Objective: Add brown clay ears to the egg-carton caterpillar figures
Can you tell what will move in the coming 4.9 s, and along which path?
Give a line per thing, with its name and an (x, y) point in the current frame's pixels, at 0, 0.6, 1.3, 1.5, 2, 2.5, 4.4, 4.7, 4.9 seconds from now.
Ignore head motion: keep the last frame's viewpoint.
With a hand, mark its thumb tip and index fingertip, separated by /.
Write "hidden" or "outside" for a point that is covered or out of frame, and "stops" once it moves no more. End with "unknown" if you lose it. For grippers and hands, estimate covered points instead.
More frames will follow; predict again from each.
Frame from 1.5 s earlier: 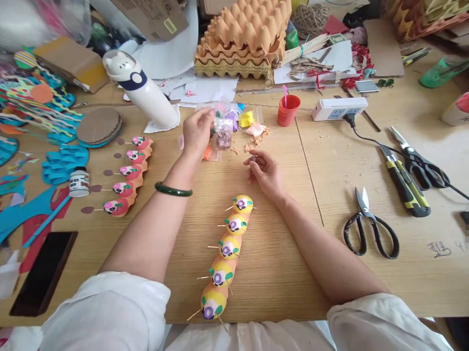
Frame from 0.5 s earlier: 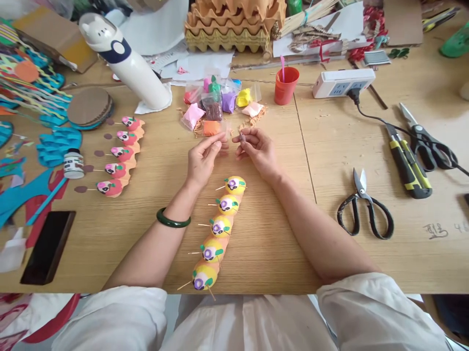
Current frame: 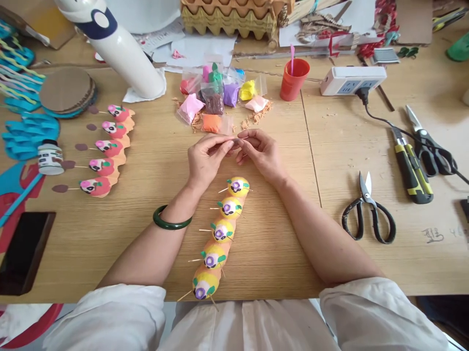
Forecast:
small piece of brown clay: (236, 142) (213, 130) (234, 141) (233, 144) (236, 143) hidden hidden hidden hidden
wooden toothpick: hidden (213, 142) (247, 147) (247, 149) hidden hidden hidden hidden hidden
left hand: (235, 141)/(235, 140) (209, 127)/(213, 124) (234, 140)/(238, 144) (232, 139)/(236, 152) (235, 143)/(235, 141) (233, 141)/(240, 130) (180, 191)/(223, 174) (177, 195)/(222, 190) (178, 184)/(183, 182)
right hand: (238, 140)/(239, 140) (240, 137)/(232, 135) (234, 145)/(231, 136) (233, 146)/(232, 142) (240, 138)/(240, 145) (233, 147)/(229, 140) (142, 278)/(107, 225) (153, 256)/(119, 219) (200, 173)/(181, 151)

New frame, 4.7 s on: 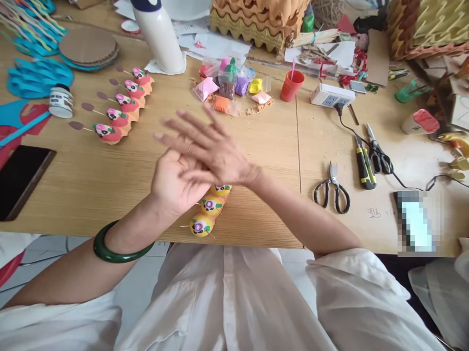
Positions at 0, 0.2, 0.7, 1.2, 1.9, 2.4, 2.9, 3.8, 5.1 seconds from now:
left hand: (201, 137)/(233, 144) (196, 139)/(203, 133) (230, 152)/(234, 144) (229, 132)/(230, 126) (227, 129)/(226, 133) (226, 126)/(226, 132) (226, 123)/(223, 129) (205, 101)/(208, 130) (213, 95)/(226, 107)
right hand: (171, 183)/(151, 147) (222, 123)/(209, 108) (238, 158)/(235, 144) (236, 131)/(234, 123) (234, 136)/(231, 127) (236, 126)/(239, 131) (237, 126)/(239, 131) (268, 103)/(254, 119) (223, 122)/(220, 115)

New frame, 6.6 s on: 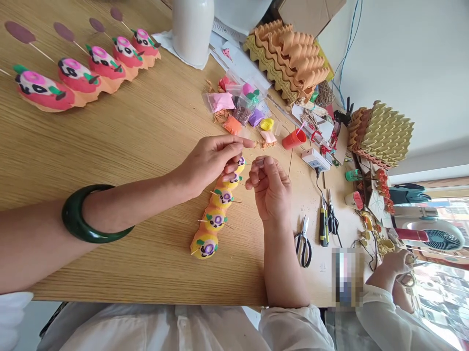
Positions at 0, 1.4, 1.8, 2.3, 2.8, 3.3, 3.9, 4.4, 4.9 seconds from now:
small piece of brown clay: (260, 163) hidden hidden hidden hidden hidden (252, 148) stops
left hand: (245, 149)/(253, 152) (224, 151)/(234, 151) (228, 150)/(238, 152) (250, 148)/(253, 152) (253, 150)/(251, 155) (257, 149)/(250, 155) (256, 143)/(249, 154) (253, 146)/(247, 157) (251, 149)/(249, 155)
right hand: (268, 155)/(257, 165) (265, 155)/(256, 163) (258, 152)/(255, 157) (253, 148)/(252, 149) unknown

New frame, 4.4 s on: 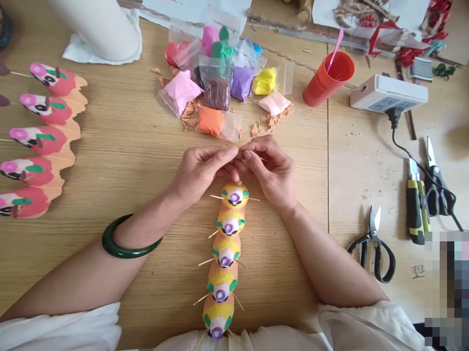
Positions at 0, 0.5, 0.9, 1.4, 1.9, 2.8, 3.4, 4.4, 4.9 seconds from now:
left hand: (239, 149)/(240, 166) (240, 154)/(244, 160) (245, 157)/(245, 162) (245, 153)/(241, 161) (245, 154)/(241, 160) (245, 151)/(239, 167) (250, 160)/(246, 161) (247, 156)/(241, 160) (246, 157)/(242, 161)

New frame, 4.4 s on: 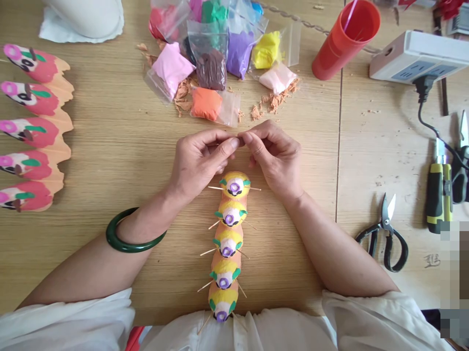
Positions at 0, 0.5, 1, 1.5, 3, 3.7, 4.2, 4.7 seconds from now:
left hand: (246, 141)/(240, 147) (245, 143)/(241, 148) (247, 145)/(243, 148) (244, 138)/(240, 147) (248, 145)/(244, 149) (248, 144)/(243, 149) (248, 145)/(244, 152) (239, 133)/(237, 152)

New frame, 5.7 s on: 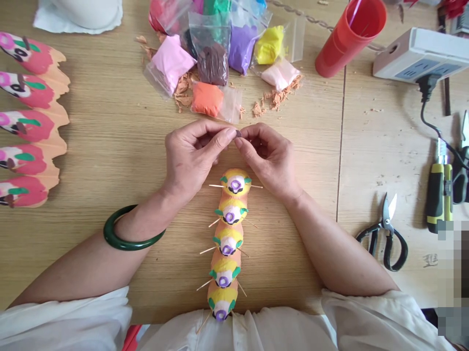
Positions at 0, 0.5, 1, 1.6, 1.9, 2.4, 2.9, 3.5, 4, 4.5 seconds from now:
left hand: (238, 129)/(235, 136) (238, 130)/(238, 134) (242, 132)/(239, 144) (243, 132)/(241, 143) (237, 132)/(237, 140) (234, 132)/(234, 138) (236, 129)/(236, 140) (237, 133)/(235, 139) (234, 131)/(231, 145) (236, 132)/(236, 138)
right hand: (224, 142)/(237, 146) (234, 133)/(242, 144) (240, 129)/(246, 140) (246, 125)/(243, 134) (235, 131)/(244, 145) (227, 138)/(241, 149) (226, 142)/(238, 152) (233, 133)/(241, 142) (235, 135)/(241, 144) (227, 140)/(236, 149)

